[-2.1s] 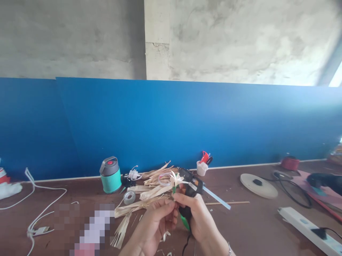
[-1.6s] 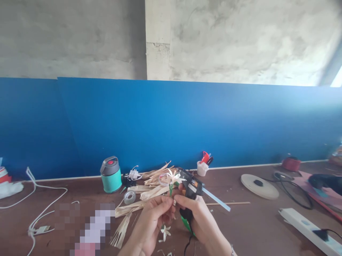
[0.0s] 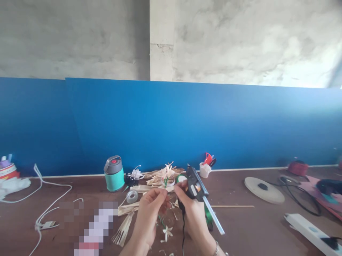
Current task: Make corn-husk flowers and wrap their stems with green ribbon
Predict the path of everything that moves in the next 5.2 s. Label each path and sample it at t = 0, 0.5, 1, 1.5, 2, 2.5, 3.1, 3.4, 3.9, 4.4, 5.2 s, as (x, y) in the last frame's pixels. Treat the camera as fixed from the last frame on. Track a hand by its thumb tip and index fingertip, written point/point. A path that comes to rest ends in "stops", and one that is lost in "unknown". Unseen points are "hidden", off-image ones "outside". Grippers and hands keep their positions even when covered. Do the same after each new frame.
black hot glue gun: (194, 187) (185, 183) (184, 182) (188, 183) (186, 183) (185, 182) (184, 181) (182, 181) (185, 181) stops
right hand: (175, 186)/(181, 187) (166, 188)/(172, 188) (168, 188)/(172, 186) (168, 189)/(174, 184) (167, 190)/(170, 185) (168, 188)/(171, 184) (168, 189)/(171, 184) (168, 190)/(170, 186) (169, 188)/(174, 187) (168, 189)/(172, 186) (169, 189)/(175, 192)

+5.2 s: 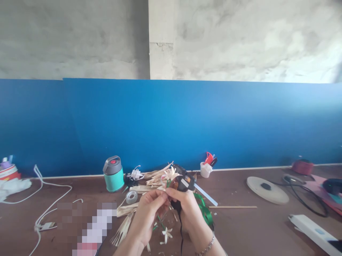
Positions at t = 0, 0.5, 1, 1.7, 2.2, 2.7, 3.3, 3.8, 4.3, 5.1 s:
black hot glue gun: (184, 182) (188, 179) (186, 182) (183, 185) (188, 185) (183, 183) (179, 188) (176, 191) stops
corn-husk flower sprig on wire stem: (169, 178) (159, 171) (158, 170) (168, 179) (169, 180) (164, 177) (155, 169) (157, 170) stops
left hand: (169, 192)/(168, 201) (160, 184)/(158, 194) (158, 183)/(156, 192) (165, 192)/(168, 197) (169, 194)/(169, 202) (164, 192)/(166, 197) (157, 182)/(156, 193) stops
right hand: (167, 190)/(174, 193) (175, 179)/(174, 182) unknown

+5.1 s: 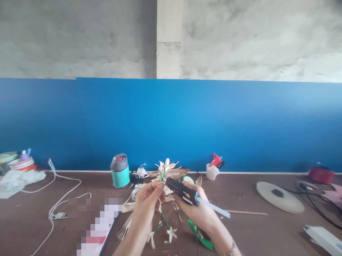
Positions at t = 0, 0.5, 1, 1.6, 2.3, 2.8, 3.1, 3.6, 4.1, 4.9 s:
black hot glue gun: (183, 192) (183, 191) (213, 196) (233, 215) stops
corn-husk flower sprig on wire stem: (165, 170) (164, 169) (163, 168) (166, 171) (158, 166) (157, 166) (157, 166) (166, 172) (169, 174) (171, 176)
green satin ribbon: (196, 233) (196, 233) (196, 233) (198, 229) (176, 184) (177, 177) (176, 178) (182, 183) (194, 200) (192, 201)
left hand: (164, 183)/(163, 192) (165, 183)/(163, 193) (164, 183)/(162, 194) (167, 185)/(165, 197) (160, 181)/(160, 183) (158, 181)/(158, 180) (156, 182)/(157, 181) (164, 186)/(164, 186) (170, 187)/(171, 193) (172, 189)/(171, 196)
right hand: (176, 194)/(174, 193) (176, 194)/(175, 194) (220, 204)/(215, 202) (205, 226)/(185, 213) (182, 182)/(191, 195) (183, 183)/(194, 196) (183, 185)/(196, 197) (177, 195)/(173, 185) (172, 186)/(174, 190) (171, 184)/(177, 191)

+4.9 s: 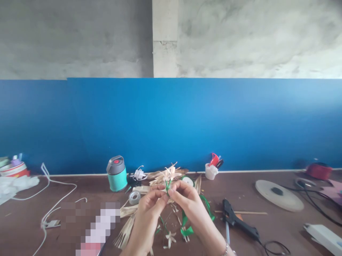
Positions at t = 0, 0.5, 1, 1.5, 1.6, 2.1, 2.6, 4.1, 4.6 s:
corn-husk flower sprig on wire stem: (169, 178) (169, 179) (169, 179) (172, 181) (172, 181) (173, 182) (175, 184) (174, 185) (171, 181)
left hand: (170, 193)/(169, 200) (170, 193)/(170, 199) (170, 194)/(170, 198) (172, 195)/(171, 201) (172, 195)/(171, 201) (172, 198)/(171, 202) (173, 201)/(172, 205) (173, 196)/(172, 207) (168, 193)/(169, 201)
right hand: (169, 188)/(175, 194) (169, 187)/(174, 195) (168, 190)/(172, 193) (169, 190)/(173, 195) (171, 191)/(173, 193) (170, 192)/(171, 192) (172, 197)/(175, 196) (172, 194)/(176, 195) (171, 194)/(172, 194)

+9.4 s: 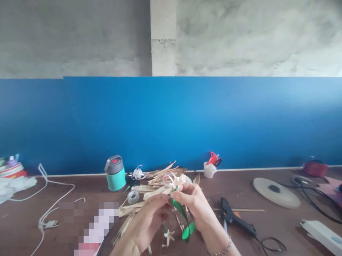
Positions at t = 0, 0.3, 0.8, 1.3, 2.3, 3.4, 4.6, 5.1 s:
corn-husk flower sprig on wire stem: (176, 184) (175, 184) (172, 183) (172, 183) (172, 180) (169, 176) (164, 181) (166, 178)
green satin ribbon: (183, 213) (183, 213) (183, 215) (186, 220) (175, 216) (184, 217) (187, 222) (205, 207)
left hand: (169, 195)/(172, 201) (171, 196)/(169, 207) (171, 196)/(167, 203) (171, 194)/(167, 204) (159, 198)/(165, 194) (169, 194)/(167, 199) (164, 191)/(161, 193) (163, 197)/(165, 192)
right hand: (171, 194)/(178, 197) (170, 194)/(176, 198) (169, 193)/(172, 195) (168, 193)/(173, 196) (165, 190)/(167, 192) (168, 192)/(172, 194) (167, 194)/(168, 197) (169, 192)/(168, 196)

